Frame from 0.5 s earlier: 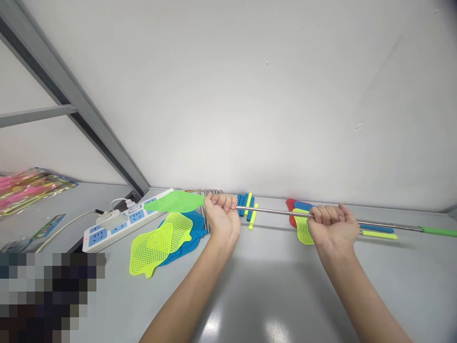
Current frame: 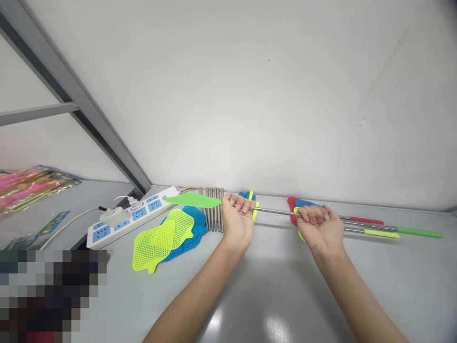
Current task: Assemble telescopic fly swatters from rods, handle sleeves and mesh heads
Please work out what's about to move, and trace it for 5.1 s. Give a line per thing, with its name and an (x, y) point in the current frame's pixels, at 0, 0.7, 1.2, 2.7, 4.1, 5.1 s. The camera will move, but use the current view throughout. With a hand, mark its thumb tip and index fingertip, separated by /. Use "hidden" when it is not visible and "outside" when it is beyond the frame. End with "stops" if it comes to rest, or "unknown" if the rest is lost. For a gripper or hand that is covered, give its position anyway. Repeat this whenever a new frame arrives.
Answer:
green telescopic fly swatter: (293, 213) (284, 202) (259, 215) (250, 228) (239, 232) (249, 233)
left hand: (233, 192)/(233, 205) (230, 173)/(234, 179) (214, 168)/(221, 178) (218, 178)/(231, 192) (199, 165)/(216, 176) (217, 180)/(231, 194)
right hand: (321, 208)/(328, 221) (313, 211)/(317, 204) (281, 211)/(269, 211) (259, 233)/(259, 246) (247, 233)/(249, 254) (254, 237)/(269, 252)

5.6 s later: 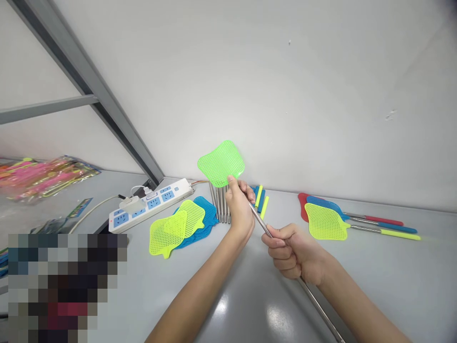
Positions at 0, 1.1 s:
left hand: (231, 177)/(246, 191) (226, 170)/(238, 181)
right hand: (268, 229)/(283, 244) (260, 230)/(269, 245)

